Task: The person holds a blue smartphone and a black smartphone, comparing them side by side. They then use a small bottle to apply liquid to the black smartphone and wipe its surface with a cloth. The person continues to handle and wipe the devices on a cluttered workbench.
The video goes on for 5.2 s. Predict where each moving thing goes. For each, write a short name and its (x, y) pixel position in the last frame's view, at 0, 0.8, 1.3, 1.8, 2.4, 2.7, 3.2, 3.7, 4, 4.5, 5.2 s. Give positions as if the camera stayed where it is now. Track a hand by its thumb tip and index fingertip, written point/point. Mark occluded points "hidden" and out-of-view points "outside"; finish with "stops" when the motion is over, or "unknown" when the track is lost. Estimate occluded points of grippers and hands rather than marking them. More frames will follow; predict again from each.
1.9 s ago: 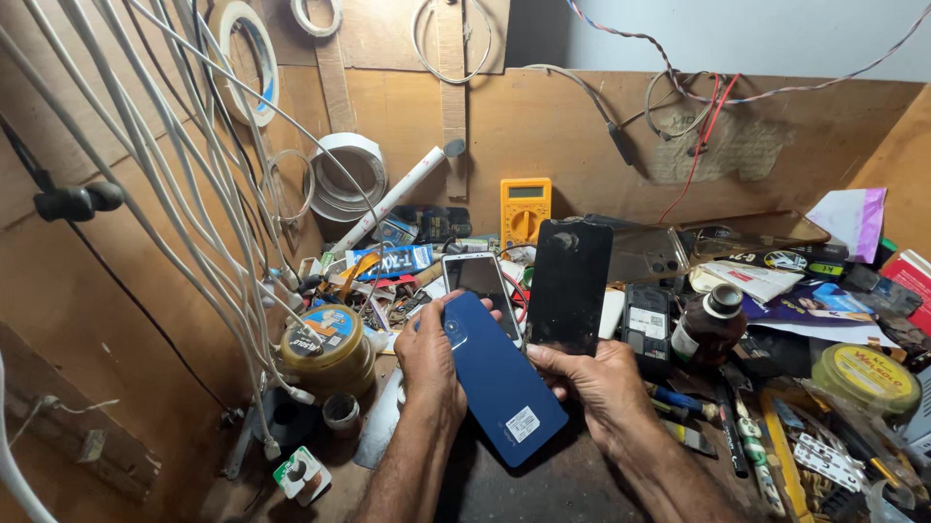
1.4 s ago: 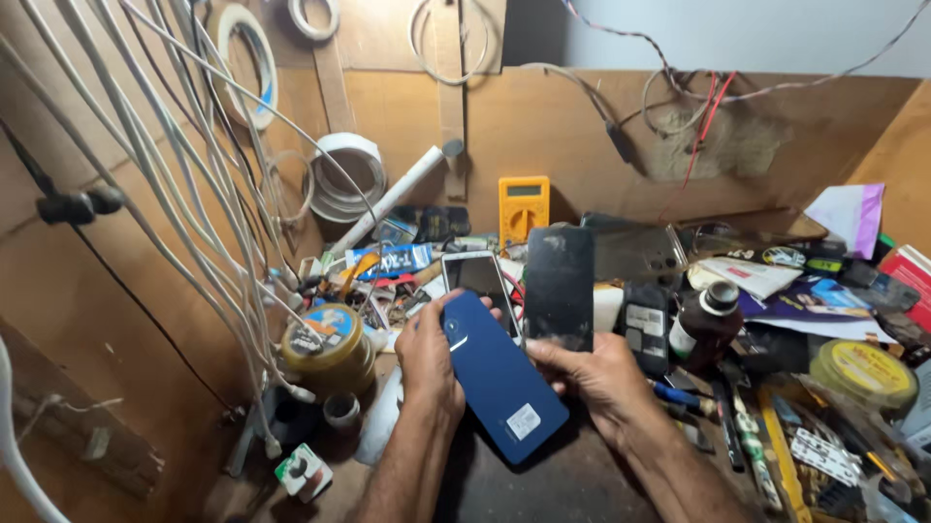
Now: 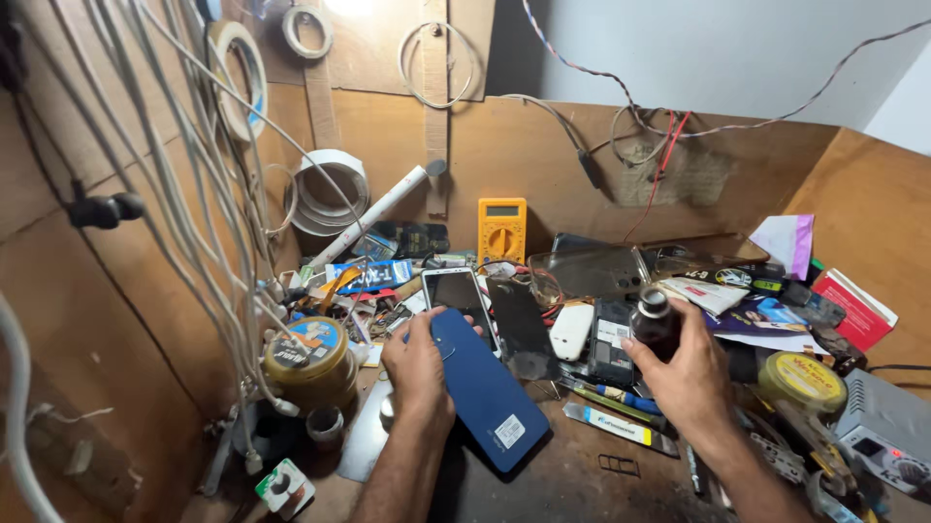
small brown bottle with white label: (655, 325) (577, 339) (564, 339) (565, 335) (566, 329) (647, 285) (670, 324) (668, 336) stops
right hand: (624, 340)/(670, 300) (598, 353)/(568, 306) (586, 331)/(549, 302) (579, 325)/(551, 301) (590, 325)/(557, 298) (623, 310)/(647, 265) (646, 335)/(663, 323) (633, 351)/(685, 331) (619, 375)/(629, 356) (585, 356)/(571, 355) (579, 357)/(574, 346)

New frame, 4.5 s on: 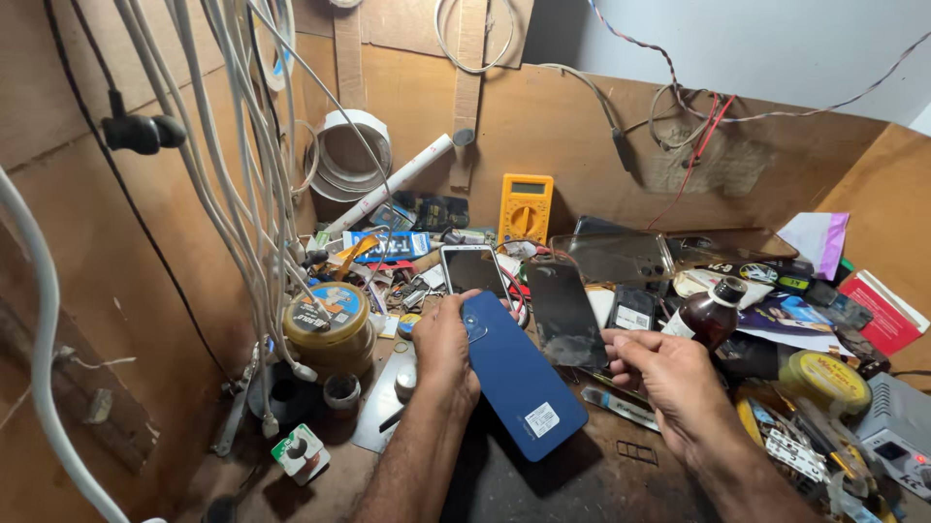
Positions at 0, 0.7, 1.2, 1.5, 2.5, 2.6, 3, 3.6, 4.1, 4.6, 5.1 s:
blue smartphone: (521, 376) (520, 377) (516, 384) (518, 386) (508, 402) (506, 401) (508, 404) stops
black smartphone screen panel: (564, 312) (569, 307) (574, 322) (580, 327) (596, 330) (595, 332) (601, 332) (605, 333) (608, 341) (605, 342) (609, 329)
left hand: (465, 297)/(483, 292) (466, 297)/(481, 292) (467, 306)/(484, 302) (469, 309)/(493, 313) (474, 304)/(493, 310) (471, 305)/(493, 310) (486, 304)/(503, 312) (484, 302)/(501, 313) (479, 308)/(488, 320) (482, 309)/(491, 319) (487, 304)/(499, 320)
right hand: (618, 341)/(601, 339) (614, 342)/(606, 331) (591, 351)/(586, 355) (590, 359)/(585, 363) (571, 381)/(569, 386) (571, 384)/(569, 388) (570, 381)/(569, 391) (566, 392)/(564, 400) (571, 385)/(576, 393) (570, 385)/(575, 391) (562, 389)/(565, 396)

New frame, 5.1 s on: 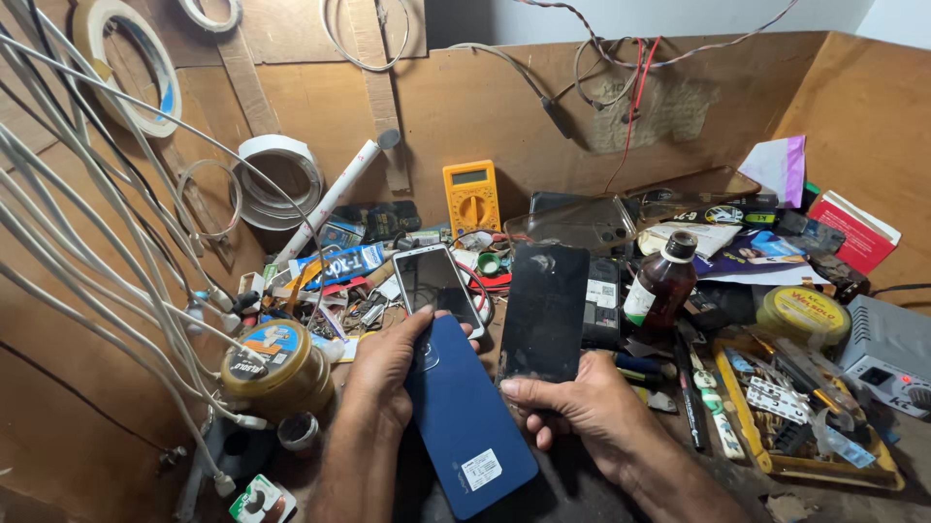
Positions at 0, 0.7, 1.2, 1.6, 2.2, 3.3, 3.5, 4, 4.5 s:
black smartphone screen panel: (544, 315) (545, 309) (543, 303) (538, 298) (528, 292) (500, 316) stops
right hand: (509, 387)/(516, 391) (504, 376)/(511, 391) (500, 370)/(499, 377) (496, 365)/(495, 370) (492, 358)/(494, 368) (515, 396)/(544, 352) (435, 479)/(484, 372) (477, 520)/(536, 406) (590, 363)/(615, 321)

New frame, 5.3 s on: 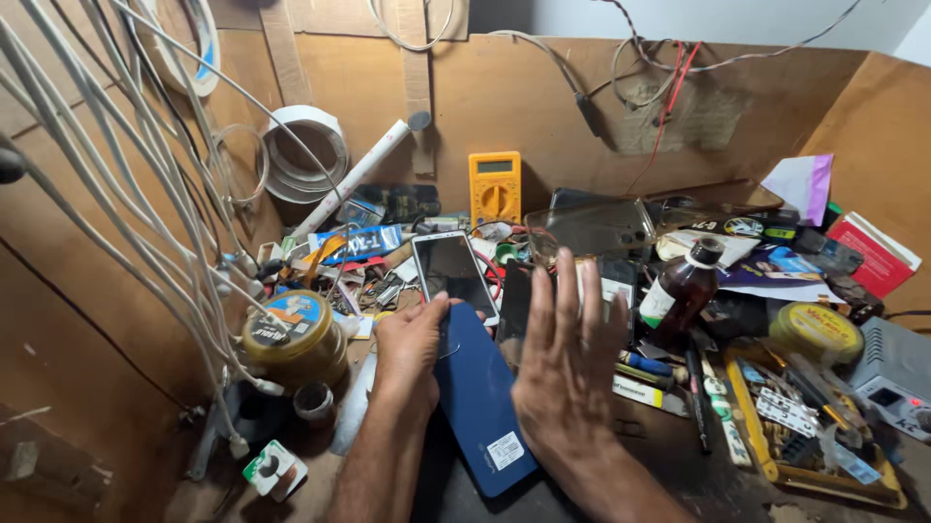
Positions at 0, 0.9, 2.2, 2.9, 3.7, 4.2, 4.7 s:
blue smartphone: (483, 398) (467, 412) (502, 375) (515, 397) (513, 397) (594, 393) (413, 323)
left hand: (443, 296)/(461, 308) (448, 299)/(464, 309) (447, 287)/(464, 299) (500, 367)/(500, 365) (496, 365)/(487, 362) (582, 376)/(547, 366) (494, 426)/(456, 382)
right hand: (516, 333)/(544, 271) (488, 302)/(497, 246) (571, 383)/(537, 380) (589, 400)/(572, 410) (670, 330)/(699, 310) (647, 373)/(662, 344) unknown

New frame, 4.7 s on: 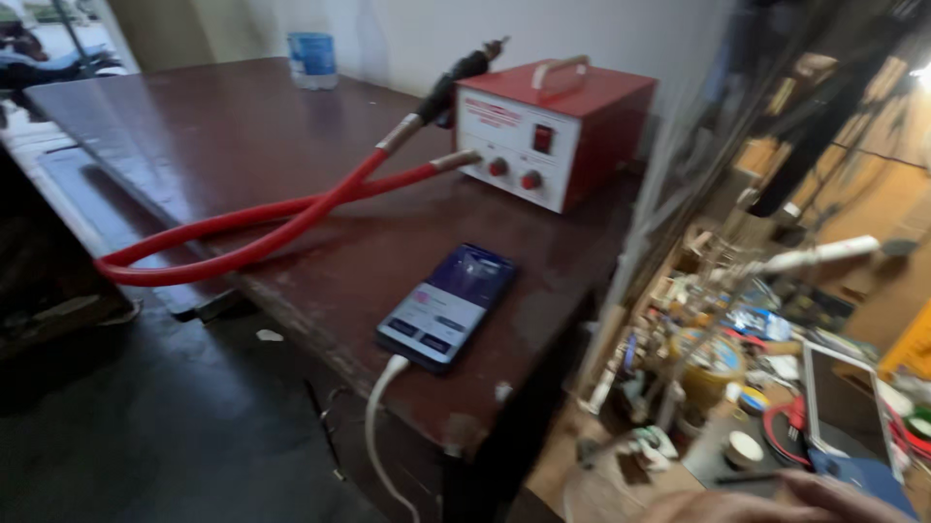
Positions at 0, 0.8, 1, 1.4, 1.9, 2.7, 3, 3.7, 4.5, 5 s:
blue smartphone: (861, 479) (861, 479) (861, 479) (861, 479) (861, 479) (861, 479) (861, 479) (861, 479) (638, 382) (652, 405)
left hand: (692, 466)/(654, 417) (306, 352)/(301, 274) (268, 334)/(262, 258) (185, 320)/(185, 248) (156, 313)/(163, 252) (86, 349)/(89, 281) (72, 374)/(91, 301) (547, 466)/(556, 420) (594, 372)/(566, 351) (630, 374)/(638, 378)

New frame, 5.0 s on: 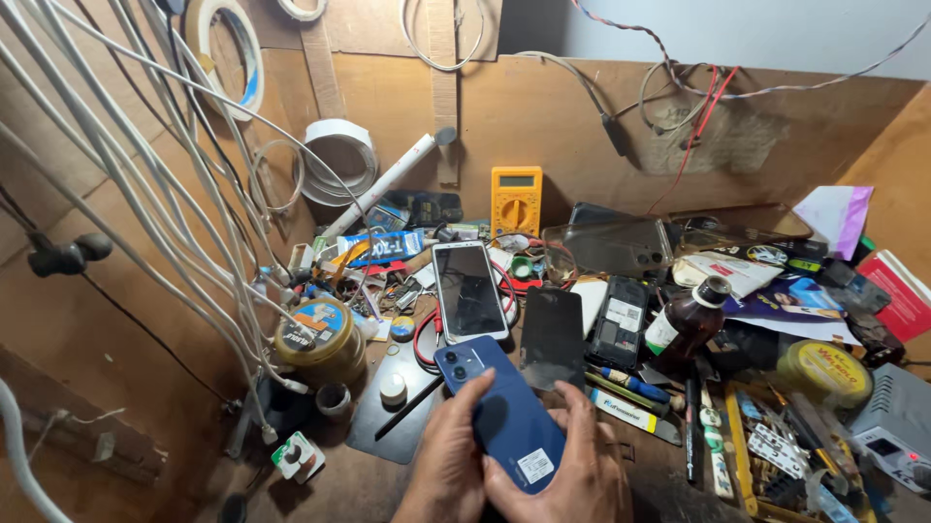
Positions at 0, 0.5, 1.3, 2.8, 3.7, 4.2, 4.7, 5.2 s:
blue smartphone: (502, 414) (511, 434) (534, 447) stops
small brown bottle with white label: (687, 323) (687, 323) (705, 364) (619, 400) (696, 372) (738, 491) (656, 407) (637, 403)
left hand: (483, 379)/(499, 379) (443, 377)/(508, 372) (481, 384)/(544, 396) stops
right hand: (494, 464)/(565, 378) (686, 388)/(744, 375) (690, 396)/(719, 331) (642, 391)/(615, 351) (692, 405)/(703, 335) (704, 500)/(750, 464) (704, 423)/(653, 360) (648, 399)/(626, 359)

